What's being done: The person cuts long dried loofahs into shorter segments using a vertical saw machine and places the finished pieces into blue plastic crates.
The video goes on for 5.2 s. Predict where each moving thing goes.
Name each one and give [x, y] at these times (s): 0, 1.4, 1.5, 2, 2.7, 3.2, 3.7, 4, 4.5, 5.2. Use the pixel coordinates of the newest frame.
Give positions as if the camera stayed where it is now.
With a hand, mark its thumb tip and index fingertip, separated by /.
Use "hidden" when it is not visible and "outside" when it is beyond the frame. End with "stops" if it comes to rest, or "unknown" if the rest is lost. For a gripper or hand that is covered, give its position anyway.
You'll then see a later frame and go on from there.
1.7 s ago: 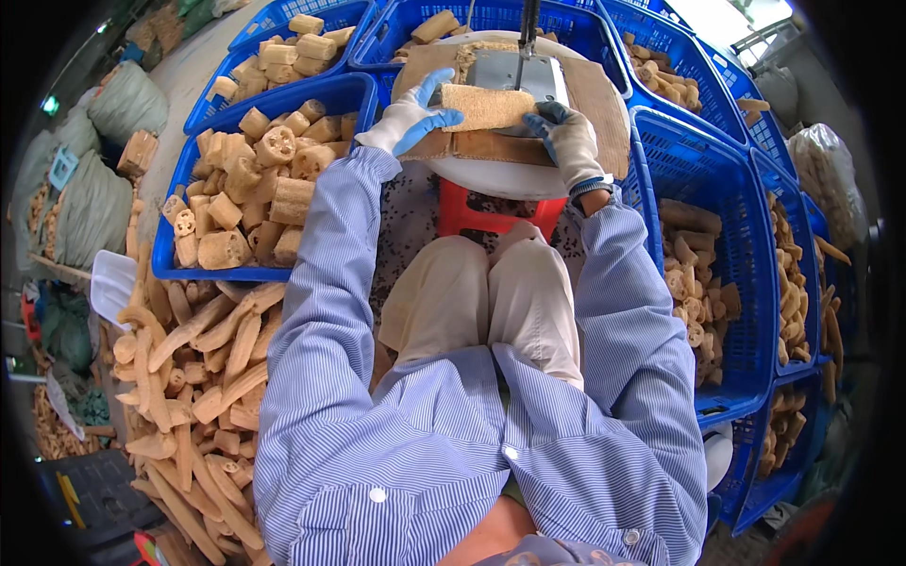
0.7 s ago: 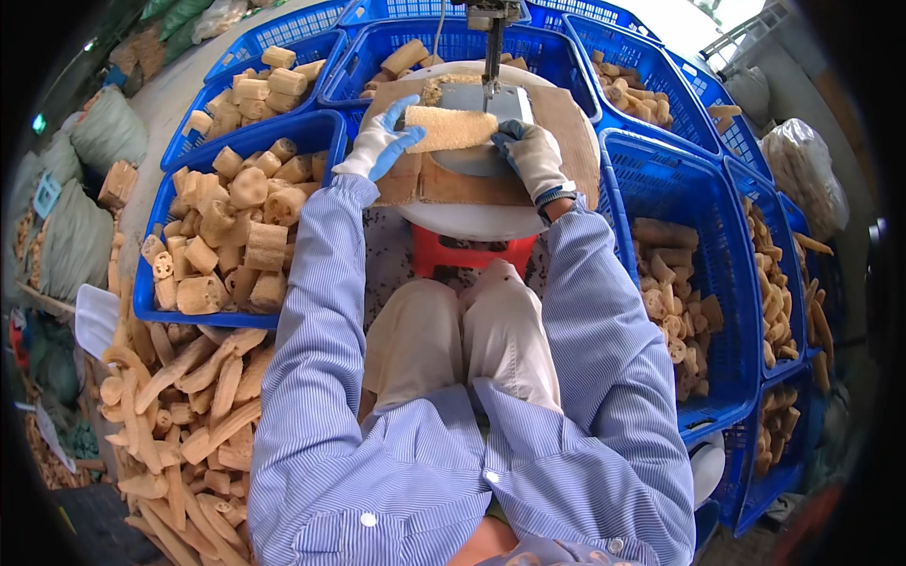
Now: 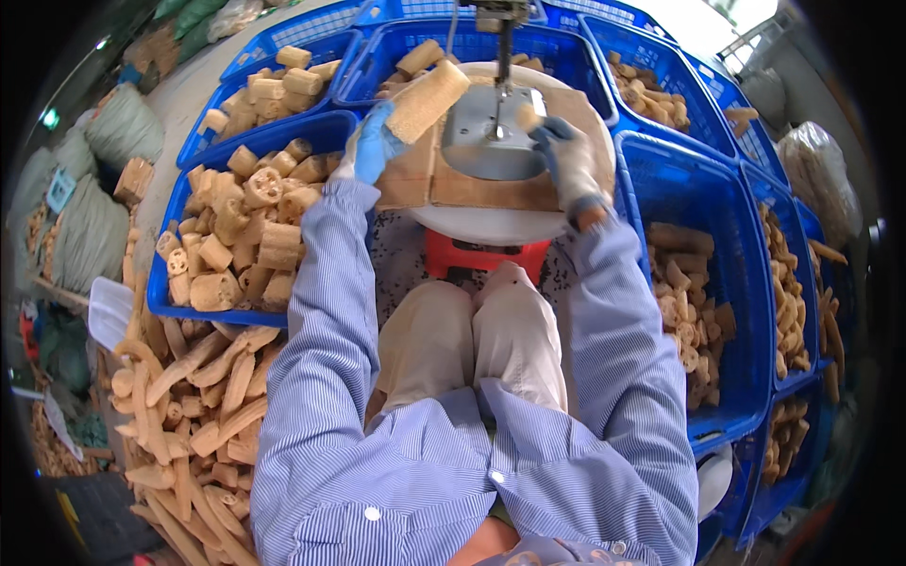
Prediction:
long curved loofah: hidden hidden hidden [377, 428] [331, 409] [286, 417] [292, 402] stops
long thick loofah: hidden hidden hidden outside outside outside outside [372, 558] [311, 506] [254, 461]
long straight pale loofah: hidden hidden hidden hidden hidden hidden hidden [369, 531] [330, 510] [225, 481]
left hand: [384, 104]/[394, 99] [351, 232]/[366, 216] [383, 319]/[389, 303] [319, 401]/[321, 402] [340, 420]/[311, 415] [218, 447]/[211, 439] [341, 530]/[320, 556] [372, 565]/[391, 565] [346, 507]/[347, 520] [245, 462]/[239, 431]
right hand: [536, 131]/[535, 127] [636, 311]/[661, 291] [635, 318]/[662, 296] [568, 321]/[584, 289] [568, 340]/[579, 311] [549, 347]/[557, 321] [507, 336]/[504, 313] [513, 343]/[511, 322] [510, 345]/[508, 326] [538, 349]/[539, 333]

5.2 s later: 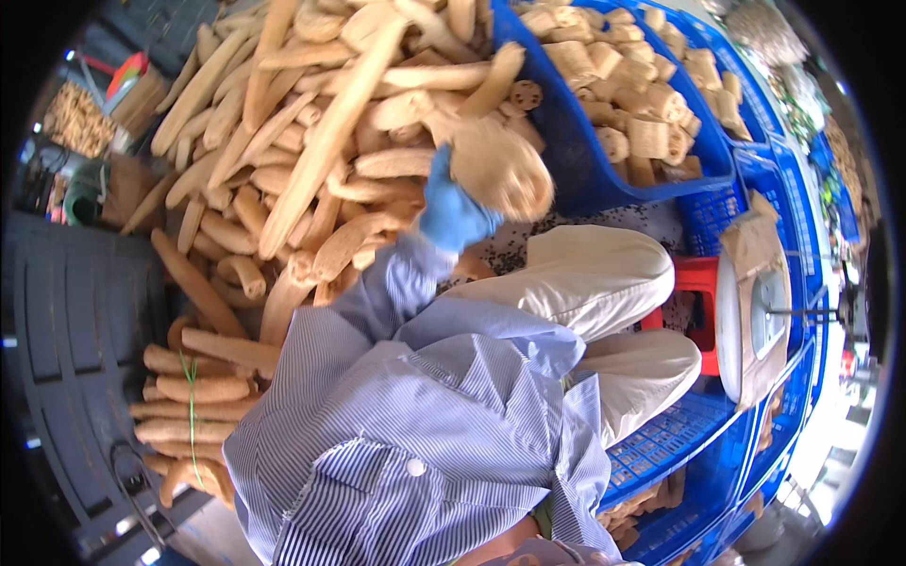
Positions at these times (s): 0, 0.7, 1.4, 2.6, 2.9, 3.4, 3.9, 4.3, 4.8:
long thick loofah: [484, 158] [701, 430] [747, 409] [762, 402] [767, 400] [769, 396] [771, 392] [776, 388] [758, 412]
small loofah tip: hidden hidden hidden hidden hidden hidden hidden [771, 295] [766, 342]
left hand: [442, 140]/[494, 127] [679, 402]/[686, 404] [739, 339]/[760, 301] [758, 311]/[758, 306] [761, 308]/[761, 306] [762, 302]/[760, 302] [768, 301]/[766, 297] [774, 292]/[769, 290] [761, 350]/[764, 335]
right hand: [603, 391]/[612, 385] [712, 477]/[734, 419] [741, 455]/[745, 430] [747, 347]/[787, 336] [750, 344]/[786, 334] [755, 343]/[788, 331] [759, 338]/[791, 328] [768, 335]/[790, 325] [751, 390]/[766, 364]

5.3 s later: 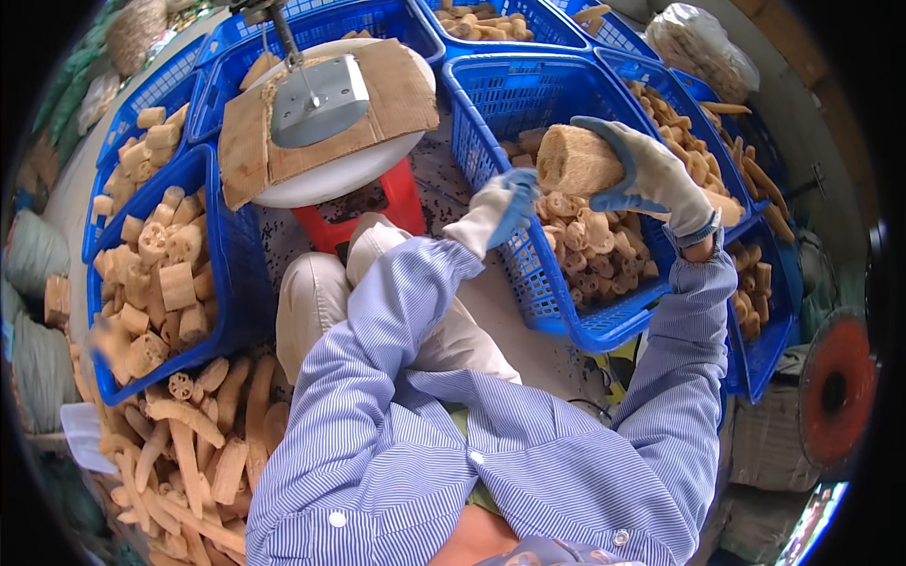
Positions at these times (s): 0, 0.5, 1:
long thick loofah: [623, 173] [441, 128] [367, 96]
left hand: [532, 173]/[533, 174] [341, 164]/[331, 132] [272, 144]/[255, 110]
right hand: [593, 211]/[577, 121] [461, 162]/[424, 89] [368, 124]/[350, 68]

